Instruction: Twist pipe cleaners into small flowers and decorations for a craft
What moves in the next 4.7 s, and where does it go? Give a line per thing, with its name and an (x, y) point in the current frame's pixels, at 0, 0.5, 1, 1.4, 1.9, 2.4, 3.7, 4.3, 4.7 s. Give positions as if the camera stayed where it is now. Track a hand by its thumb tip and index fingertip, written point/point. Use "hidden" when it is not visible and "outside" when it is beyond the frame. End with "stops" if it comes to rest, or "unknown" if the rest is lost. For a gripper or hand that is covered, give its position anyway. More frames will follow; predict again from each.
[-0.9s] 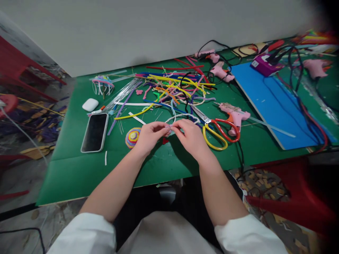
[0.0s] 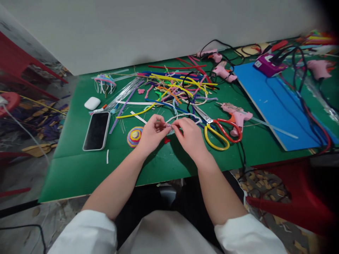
left hand: (172, 129)/(164, 124) (172, 129)/(163, 124) (172, 127)/(168, 121) (170, 124)/(167, 119) (171, 125)/(170, 123) (170, 124)/(170, 124) (171, 126)/(166, 116) (171, 126)/(170, 123) (171, 127)/(172, 125)
right hand: (174, 126)/(171, 129) (174, 126)/(173, 129) (172, 127)/(172, 129) (172, 125)/(171, 128) (174, 124)/(172, 126) (173, 124)/(172, 125) (173, 123)/(172, 126) (173, 123)/(172, 121) (173, 123)/(172, 124)

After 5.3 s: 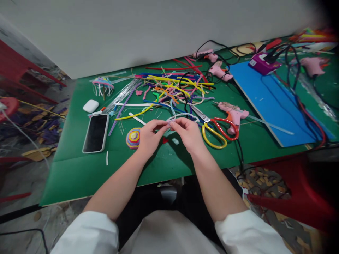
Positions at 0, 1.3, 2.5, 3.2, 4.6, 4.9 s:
left hand: (170, 127)/(168, 124) (168, 124)/(166, 127) (168, 127)/(169, 123) (167, 128)/(169, 126) (168, 125)/(169, 122) (170, 127)/(166, 115)

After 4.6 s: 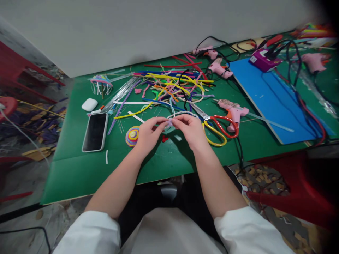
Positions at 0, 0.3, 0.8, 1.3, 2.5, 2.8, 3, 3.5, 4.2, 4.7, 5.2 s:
small lilac pipe cleaner flower: (169, 122) (168, 122) (167, 121) (168, 122) (167, 121) (170, 122) (168, 125) (163, 128) (162, 131) stops
left hand: (167, 123)/(168, 120) (169, 125)/(165, 113) (168, 124)/(161, 112) (168, 125)/(164, 112) (167, 126)/(172, 121) (99, 133)/(80, 119) (96, 142)/(82, 129) (94, 144)/(66, 137) (104, 146)/(90, 138) (104, 146)/(86, 137) (96, 147)/(95, 138)
right hand: (172, 120)/(172, 121) (169, 121)/(170, 122) (170, 120)/(169, 122) (169, 122)/(169, 122) (168, 122)/(167, 121) (168, 122)/(169, 122) (165, 124)/(166, 123) (161, 128)/(164, 126) (159, 131)/(162, 129) stops

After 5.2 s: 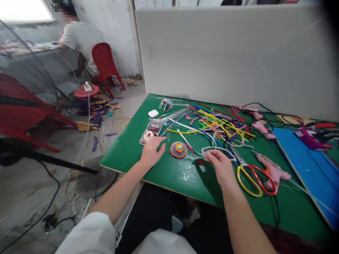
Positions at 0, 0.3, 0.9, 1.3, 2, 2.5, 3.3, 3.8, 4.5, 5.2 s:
small lilac pipe cleaner flower: (206, 155) (189, 143) (183, 142) (181, 142) (182, 141) (182, 144) (182, 141) stops
left hand: (159, 142)/(160, 135) (191, 147)/(186, 150) (181, 142)/(182, 143) (180, 139)/(182, 144) (182, 142)/(182, 145) (181, 144)/(181, 147) (180, 143)/(181, 143) (177, 145)/(182, 141) (181, 142)/(181, 133) (181, 141)/(180, 143)
right hand: (207, 152)/(207, 152) (190, 141)/(191, 141) (183, 142)/(183, 142) stops

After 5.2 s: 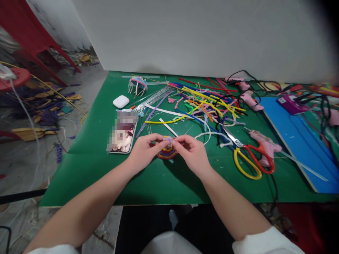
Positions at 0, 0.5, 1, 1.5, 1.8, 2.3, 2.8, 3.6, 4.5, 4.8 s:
left hand: (169, 143)/(168, 143) (170, 143)/(168, 144) (170, 144)/(167, 145) (170, 143)/(168, 145) (170, 142)/(169, 142) (169, 145)/(169, 147) (170, 144)/(171, 144) (170, 144)/(171, 144) (168, 140)/(167, 145) (170, 144)/(169, 152)
right hand: (172, 143)/(172, 144) (172, 142)/(172, 145) (172, 143)/(173, 145) (172, 143)/(172, 145) (173, 141)/(172, 143) (173, 143)/(173, 145) (174, 141)/(173, 142) (174, 141)/(172, 142) (177, 141)/(172, 136) (175, 147)/(168, 140)

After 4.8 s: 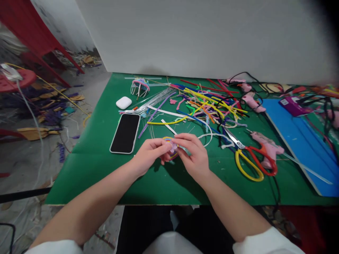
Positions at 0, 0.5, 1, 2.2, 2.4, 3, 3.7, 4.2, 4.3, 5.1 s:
small lilac pipe cleaner flower: (173, 147) (172, 143) (170, 145) (171, 144) (173, 143) (172, 144) (173, 142) (171, 141) stops
left hand: (172, 145)/(171, 153) (169, 143)/(171, 141) (170, 145)/(169, 147) (173, 145)/(171, 147) (175, 147)/(173, 144) (172, 145)/(170, 146) (173, 144)/(172, 142) (171, 141)/(170, 140) (172, 141)/(170, 138) (171, 143)/(171, 137)
right hand: (177, 148)/(170, 141) (174, 144)/(173, 146) (172, 147)/(171, 149) (174, 144)/(173, 145) (176, 141)/(174, 142) (175, 144)/(174, 146) (178, 139)/(176, 142) (173, 143)/(172, 146) (173, 143)/(173, 145) (172, 143)/(172, 142)

